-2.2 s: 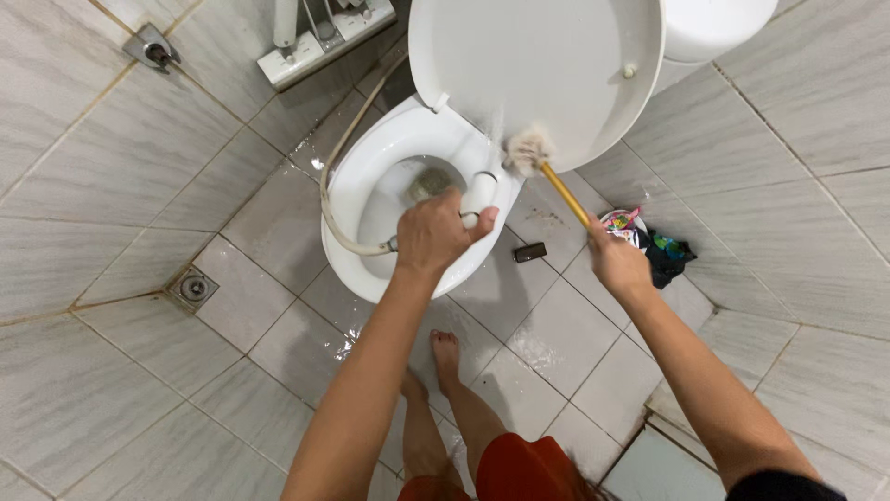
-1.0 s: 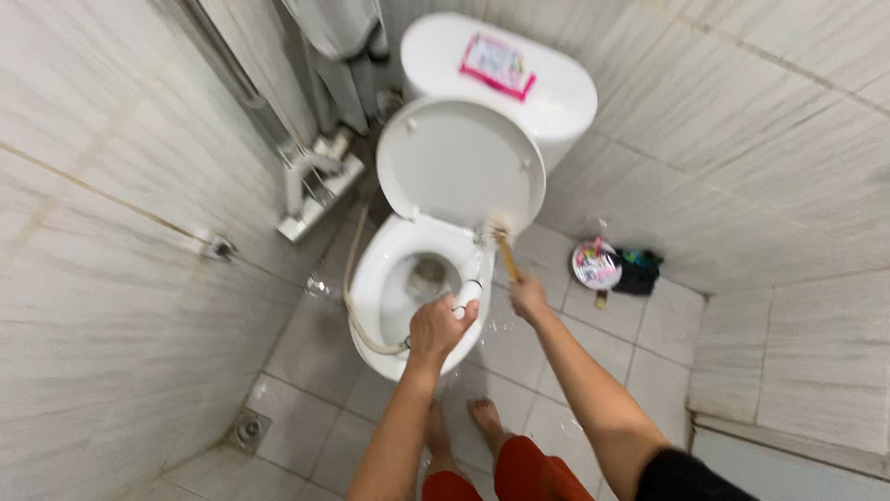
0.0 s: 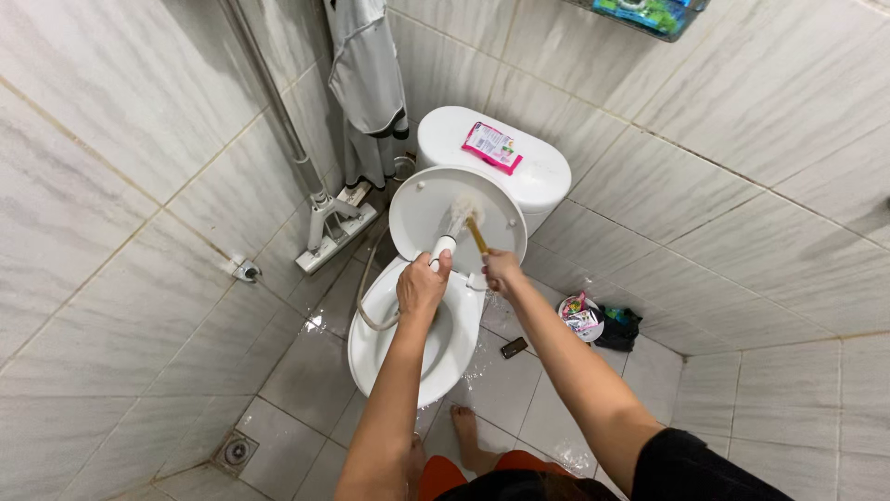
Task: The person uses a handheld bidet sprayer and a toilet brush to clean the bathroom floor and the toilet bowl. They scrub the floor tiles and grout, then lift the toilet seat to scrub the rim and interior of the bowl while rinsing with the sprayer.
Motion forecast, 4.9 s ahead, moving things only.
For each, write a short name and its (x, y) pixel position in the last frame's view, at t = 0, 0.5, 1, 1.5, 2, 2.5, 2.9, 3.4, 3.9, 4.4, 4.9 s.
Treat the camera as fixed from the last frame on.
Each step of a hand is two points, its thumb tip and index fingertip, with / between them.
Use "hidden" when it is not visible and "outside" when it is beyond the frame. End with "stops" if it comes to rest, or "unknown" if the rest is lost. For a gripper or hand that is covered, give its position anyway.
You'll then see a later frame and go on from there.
white handheld bidet sprayer with hose: (441, 252) (430, 251) (429, 248) (410, 252) (361, 284) (374, 290) (395, 325) (410, 317) (388, 353) (377, 375) (377, 371)
toilet brush with yellow handle: (477, 238) (486, 224) (477, 218) (488, 220) (420, 217) (434, 239) (437, 276) (447, 309) (439, 340) (405, 371) (401, 366)
left hand: (447, 253)/(431, 271) (436, 250)/(423, 268) (434, 247)/(422, 265) (413, 252)/(404, 267) (364, 283)/(356, 298) (378, 292)/(367, 305) (401, 325)/(383, 340) (418, 321)/(400, 331) (397, 357)/(375, 364) (386, 380)/(362, 379) (386, 379)/(359, 380)
right hand: (488, 261)/(486, 257) (499, 249)/(496, 243) (489, 243)/(487, 236) (494, 249)/(492, 242) (425, 244)/(426, 239) (443, 260)/(446, 250) (445, 300)/(446, 293) (448, 339)/(456, 324) (451, 370)/(449, 354) (431, 399)/(428, 383) (425, 394)/(426, 380)

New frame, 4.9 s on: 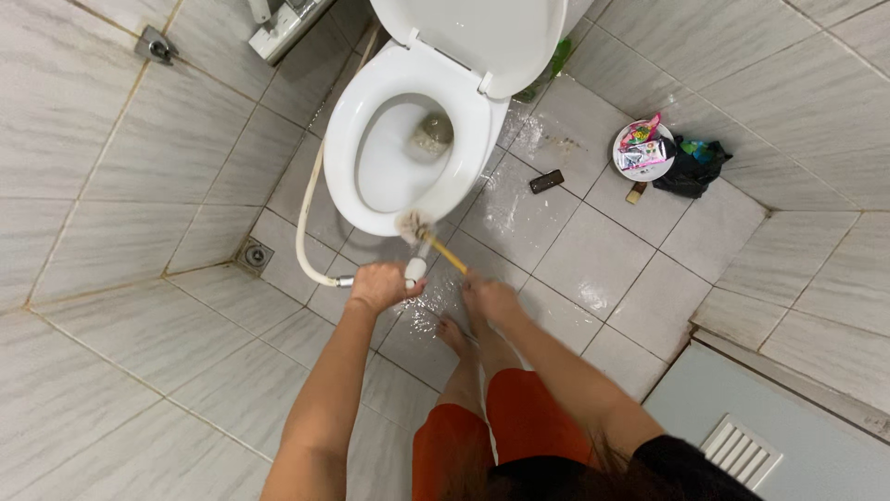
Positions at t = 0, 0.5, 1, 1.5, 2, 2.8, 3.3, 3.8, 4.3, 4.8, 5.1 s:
white handheld bidet sprayer with hose: (414, 271) (416, 250) (393, 256) (302, 253) (288, 239) (292, 233) (291, 242) (297, 256) (308, 248) (304, 249) (315, 246)
toilet brush with yellow handle: (445, 253) (471, 222) (465, 174) (352, 211) (346, 210) (378, 198) (361, 144) (346, 195) (361, 221) stops
left hand: (425, 282)/(394, 281) (430, 258)/(400, 259) (405, 264)/(377, 268) (313, 264)/(285, 264) (296, 246)/(275, 250) (298, 237)/(283, 248) (298, 247)/(282, 257) (304, 258)/(283, 264) (315, 252)/(294, 260) (312, 252)/(293, 258) (321, 248)/(306, 258)
right hand: (475, 285)/(476, 268) (511, 258)/(500, 231) (494, 222)/(488, 204) (379, 251)/(378, 225) (396, 251)/(378, 223) (386, 230)/(396, 213) (364, 180)/(369, 179) (373, 214)/(367, 205) (382, 253)/(382, 242) (401, 204)/(401, 207) (397, 220)/(396, 222)

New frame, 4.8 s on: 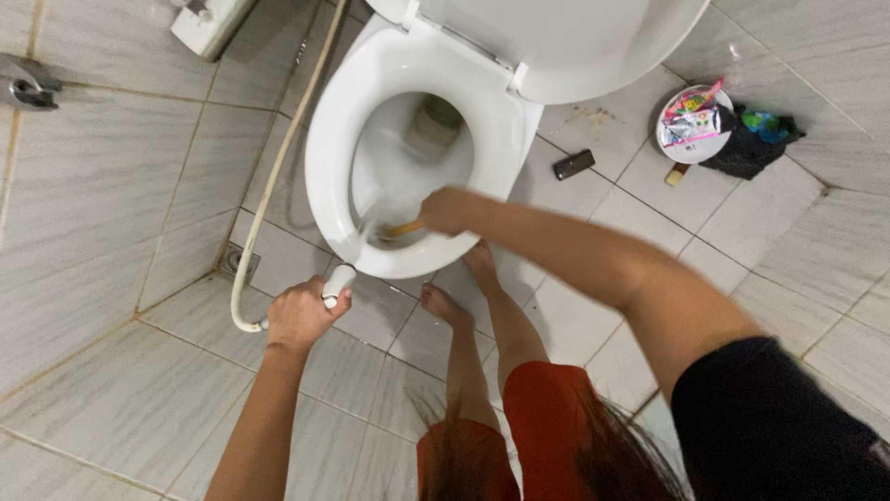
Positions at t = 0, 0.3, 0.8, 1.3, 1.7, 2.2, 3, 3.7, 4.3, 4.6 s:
white handheld bidet sprayer with hose: (338, 284) (355, 283) (418, 268) (451, 271) (464, 261) (467, 253) (419, 237) (424, 215) (419, 239) (422, 235)
toilet brush with yellow handle: (403, 228) (404, 234) (500, 222) (547, 179) (566, 145) (582, 202) (489, 147) (479, 148) (492, 172) (484, 145)
left hand: (350, 290)/(323, 293) (365, 288)/(343, 296) (428, 277)/(404, 278) (460, 280)/(443, 281) (470, 271)/(460, 276) (473, 264)/(463, 270) (428, 251)/(409, 255) (434, 222)/(413, 235) (430, 246)/(406, 258) (430, 240)/(409, 253)
right hand: (448, 221)/(447, 222) (442, 239)/(440, 240) (510, 253)/(513, 242) (547, 221)/(553, 215) (586, 186)/(590, 168) (609, 222)/(616, 218) (483, 184)/(486, 187) (489, 169)/(489, 177) (513, 199)/(516, 194) (487, 169)/(490, 172)

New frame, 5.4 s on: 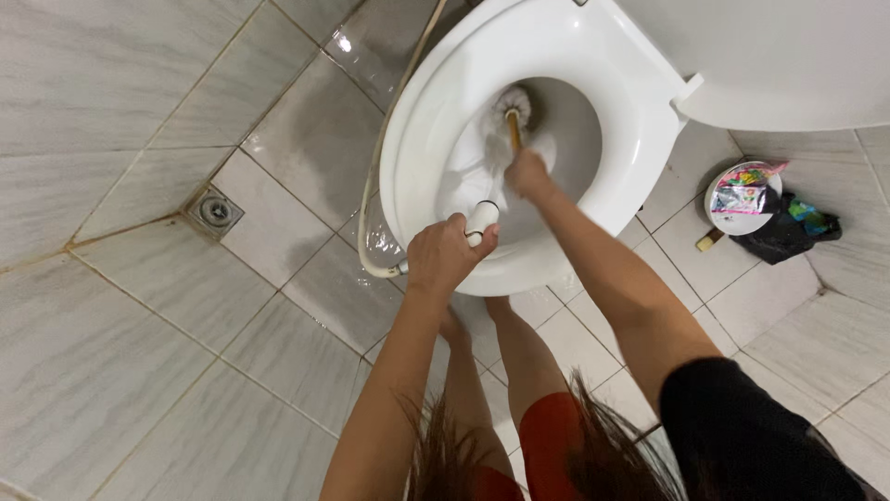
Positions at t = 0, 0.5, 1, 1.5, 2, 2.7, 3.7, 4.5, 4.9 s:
white handheld bidet sprayer with hose: (481, 221) (479, 214) (497, 221) (509, 227) (510, 218) (516, 218) (462, 189) (459, 249) (463, 264)
toilet brush with yellow handle: (516, 132) (506, 169) (519, 180) (545, 155) (556, 118) (586, 162) (475, 137) (533, 210) (499, 182)
white toilet seat ring: (530, 150) (530, 150) (530, 150) (530, 150) (530, 150) (530, 150) (530, 150) (530, 150) (533, 106)
left hand: (497, 230)/(459, 246) (496, 221)/(457, 238) (515, 231)/(475, 241) (523, 242)/(486, 244) (532, 236)/(495, 241) (533, 229)/(495, 240) (476, 199)/(438, 208) (477, 265)/(436, 262) (472, 283)/(453, 270)
right hand: (511, 174)/(517, 173) (512, 212)/(518, 201) (532, 225)/(539, 193) (543, 183)/(548, 184) (582, 164)/(584, 158) (604, 197)/(607, 179) (488, 164)/(491, 157) (540, 258)/(544, 261) (500, 223)/(497, 219)

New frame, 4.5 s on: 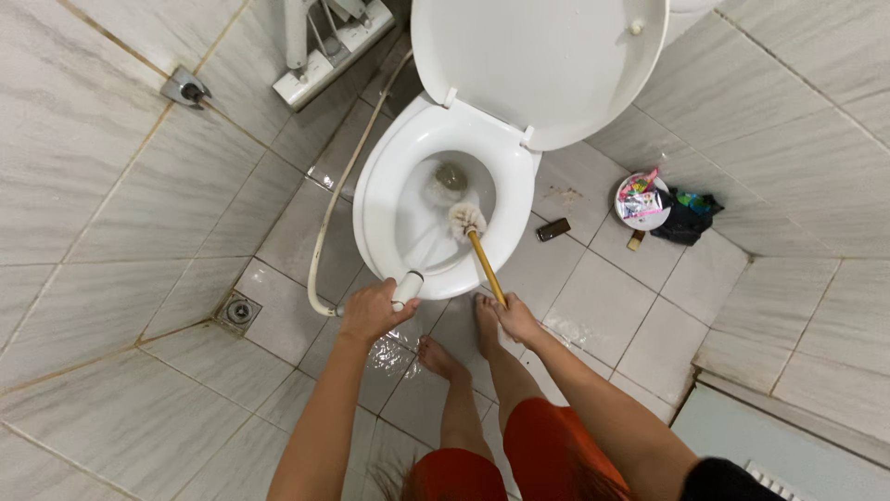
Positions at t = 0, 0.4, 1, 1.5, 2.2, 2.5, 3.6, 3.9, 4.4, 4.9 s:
white handheld bidet sprayer with hose: (406, 289) (408, 300) (423, 234) (506, 87) (486, 139) (479, 130) (540, 93) (567, 92) (564, 95) (462, 118)
toilet brush with yellow handle: (483, 259) (454, 240) (598, 125) (627, 81) outside (684, 23) (656, 80) (685, 96) (682, 100) (639, 84)
white toilet seat ring: (448, 203) (454, 179) (497, 125) (526, 79) (536, 91) stops
left hand: (420, 300)/(390, 302) (416, 314)/(400, 306) (430, 250)/(417, 239) (518, 108)/(488, 99) (497, 156)/(470, 150) (499, 141)/(464, 149) (570, 98)/(522, 117) (595, 104)/(546, 118) (592, 108)/(543, 120) (488, 127)/(457, 141)
right hand: (492, 299)/(499, 302) (458, 273)/(457, 271) (582, 185)/(578, 178) (619, 163)/(628, 146) (727, 68)/(741, 44) (718, 117)/(741, 91) (698, 128)/(701, 120) (711, 148)/(713, 129) (719, 148)/(722, 135) (678, 124)/(677, 110)

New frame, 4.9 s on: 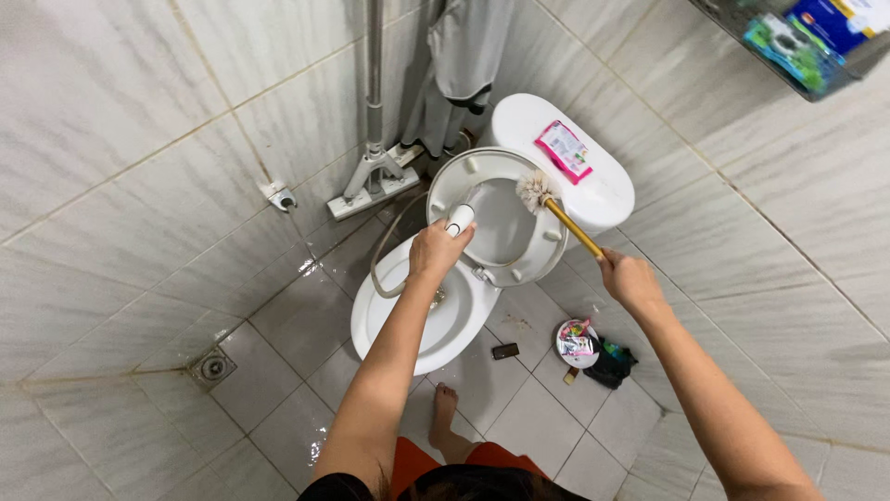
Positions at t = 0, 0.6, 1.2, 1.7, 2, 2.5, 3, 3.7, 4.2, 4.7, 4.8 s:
white handheld bidet sprayer with hose: (459, 220) (433, 228) (406, 246) (414, 249) (418, 255) (416, 259) (413, 257) (410, 257) (434, 218) (495, 248) (506, 265)
toilet brush with yellow handle: (570, 224) (530, 193) (500, 215) (486, 228) (495, 226) (484, 228) (500, 209) (471, 216) (521, 228) (541, 276) (544, 287)
left hand: (475, 226)/(452, 235) (450, 234)/(430, 243) (424, 250)/(404, 257) (425, 254)/(408, 264) (428, 258)/(410, 268) (428, 263)/(411, 275) (425, 260)/(408, 271) (422, 261)/(406, 274) (449, 222)/(432, 233) (511, 258)/(483, 267) (521, 273)/(492, 279)
right hand: (594, 251)/(594, 244) (558, 218)/(560, 220) (523, 234)/(526, 236) (513, 254)/(518, 251) (513, 252)/(518, 247) (507, 257)/(510, 256) (518, 240)/(518, 236) (494, 232)/(488, 238) (539, 258)/(528, 259) (555, 303)/(549, 311) (550, 308)/(544, 312)

